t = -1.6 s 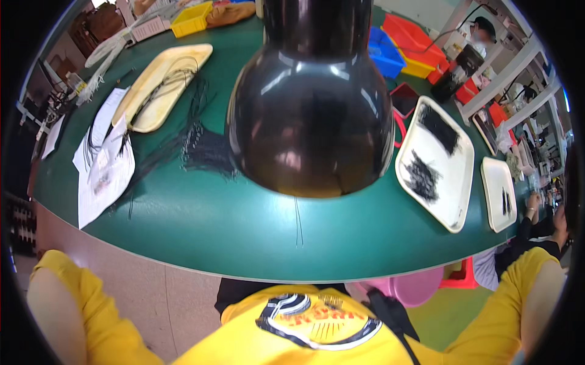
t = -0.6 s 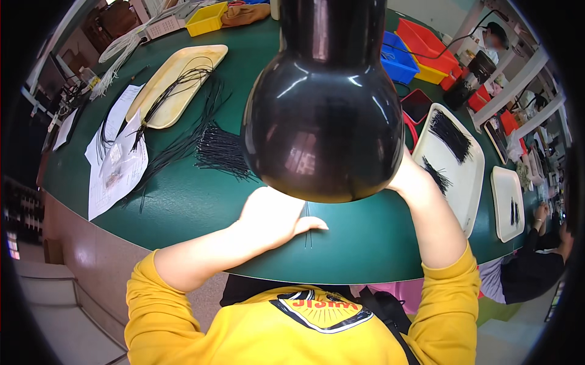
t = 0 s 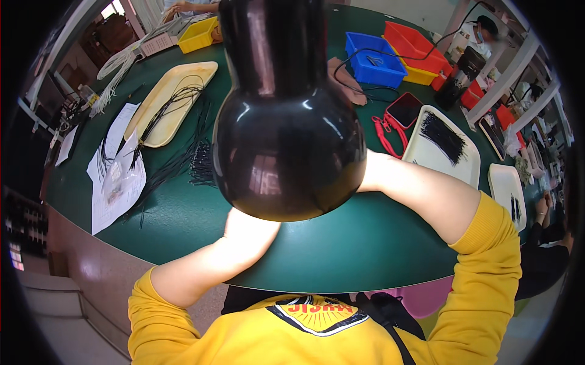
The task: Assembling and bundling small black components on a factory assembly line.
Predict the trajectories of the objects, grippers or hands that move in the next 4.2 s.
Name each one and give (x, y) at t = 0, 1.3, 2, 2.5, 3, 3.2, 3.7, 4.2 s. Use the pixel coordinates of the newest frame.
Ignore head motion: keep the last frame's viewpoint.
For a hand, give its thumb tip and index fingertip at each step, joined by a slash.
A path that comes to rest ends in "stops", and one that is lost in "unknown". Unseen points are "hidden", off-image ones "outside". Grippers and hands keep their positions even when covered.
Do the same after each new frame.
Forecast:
large bundle of short black wires: (204, 164) (204, 164) (204, 164) (226, 179) (216, 175) (194, 179) (243, 205) (251, 221)
left hand: (272, 207)/(272, 198) (243, 173)/(242, 153) (197, 207)/(184, 212) (248, 179)/(218, 169) (212, 187)/(208, 173) (206, 184)/(208, 177) (278, 211)/(268, 191) (283, 227)/(282, 210)
right hand: (330, 176)/(329, 173) (329, 205)/(332, 201) (305, 206)/(304, 204) (317, 198)/(316, 196) (313, 201)/(312, 200) (316, 199)/(314, 197) (256, 235)/(252, 166) (250, 238)/(226, 209)

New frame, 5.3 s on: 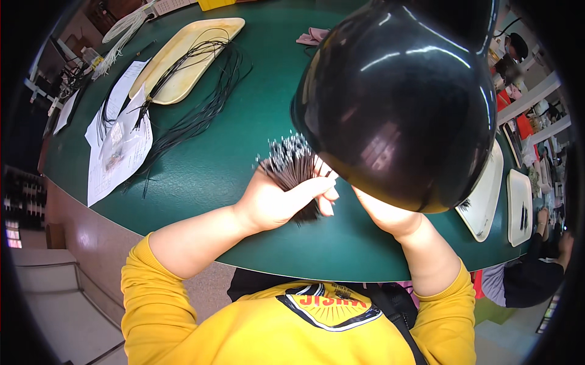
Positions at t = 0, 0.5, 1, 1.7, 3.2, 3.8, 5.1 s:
large bundle of short black wires: (297, 177) (311, 199) (306, 242) (307, 247) (310, 243) (303, 250) (307, 248)
left hand: (329, 183)/(330, 183) (342, 188)/(344, 201) (336, 217)/(341, 216) (332, 212)/(340, 216) (339, 201)/(346, 216) (324, 197)/(328, 213) (327, 199)/(330, 211)
right hand: (357, 183)/(354, 174) (365, 168)/(370, 145) (370, 161)/(375, 119) (367, 160)/(373, 108) (387, 137)/(374, 90) (375, 149)/(370, 94) (363, 187)/(374, 120)

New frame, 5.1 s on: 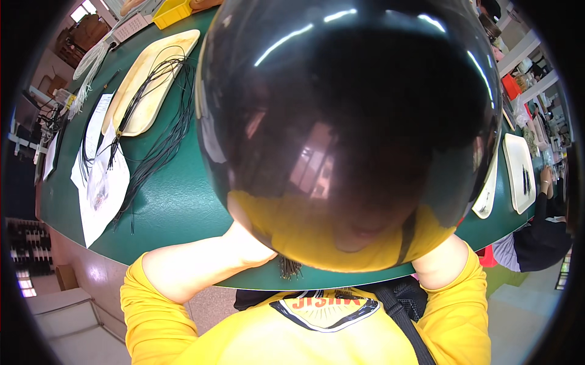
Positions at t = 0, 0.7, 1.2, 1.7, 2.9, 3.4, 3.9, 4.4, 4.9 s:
left hand: (305, 208)/(312, 219) (307, 209)/(320, 212) (310, 207)/(326, 206) (315, 211)/(330, 209) (307, 205)/(322, 204) (313, 201)/(339, 199) (320, 209)/(336, 216) (310, 202)/(323, 211) (310, 211)/(320, 219)
right hand: (343, 190)/(344, 112) (343, 199)/(354, 123) (349, 181)/(353, 115) (345, 213)/(345, 129) (326, 219)/(328, 133) unknown

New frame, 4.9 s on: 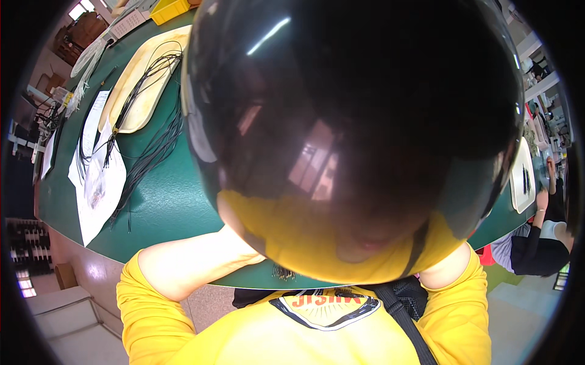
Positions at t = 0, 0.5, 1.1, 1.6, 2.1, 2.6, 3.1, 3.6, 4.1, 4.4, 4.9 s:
large bundle of short black wires: (283, 271) (290, 259) (291, 258) (289, 260) (286, 253) (287, 254) (289, 256) (290, 254) (294, 244) (286, 253) (286, 251)
left hand: (309, 209)/(319, 217) (301, 208)/(310, 216) (320, 222)/(325, 231) (319, 223)/(318, 236) (310, 202)/(316, 206) (315, 207)/(319, 209) (309, 201)/(318, 203) (303, 196)/(315, 202) (308, 199)/(316, 196) (316, 208)/(318, 216) (311, 197)/(315, 205)

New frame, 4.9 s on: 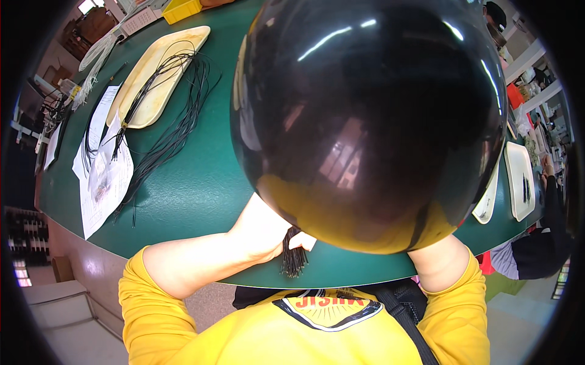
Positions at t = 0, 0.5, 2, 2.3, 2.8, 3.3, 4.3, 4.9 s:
large bundle of short black wires: (292, 250) (293, 253) (291, 256) (294, 258) (296, 257) (293, 255) (291, 266) (295, 266)
left hand: (318, 198)/(322, 206) (321, 200)/(325, 206) (311, 211)/(330, 208) (321, 207)/(337, 210) (322, 209)/(337, 210) (306, 198)/(317, 196) (320, 211)/(331, 220) (318, 204)/(328, 214)

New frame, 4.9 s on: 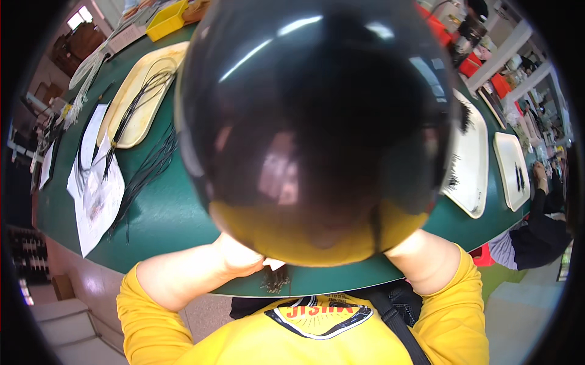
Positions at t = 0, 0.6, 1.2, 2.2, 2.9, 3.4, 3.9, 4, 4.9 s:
large bundle of short black wires: (275, 276) (263, 244) (232, 176) (239, 245) (254, 219) (259, 226) (264, 222) (263, 222) (270, 263)
small bunch of short black wires: hidden (330, 179) (313, 145) (257, 253) (331, 206) (443, 101) hidden hidden hidden
left hand: (292, 214)/(304, 223) (270, 197)/(271, 202) (233, 171)/(246, 172) (249, 191)/(252, 197) (278, 178)/(283, 188) (272, 182)/(279, 187) (289, 197)/(297, 214) (289, 197)/(296, 215) (290, 225)/(302, 226)
right hand: (324, 229)/(308, 211) (303, 171)/(293, 190) (298, 145)/(289, 173) (268, 258)/(272, 242) (339, 214)/(352, 200) (445, 109)/(451, 93) (310, 192)/(303, 174) (308, 193)/(303, 173) (306, 210)/(293, 204)

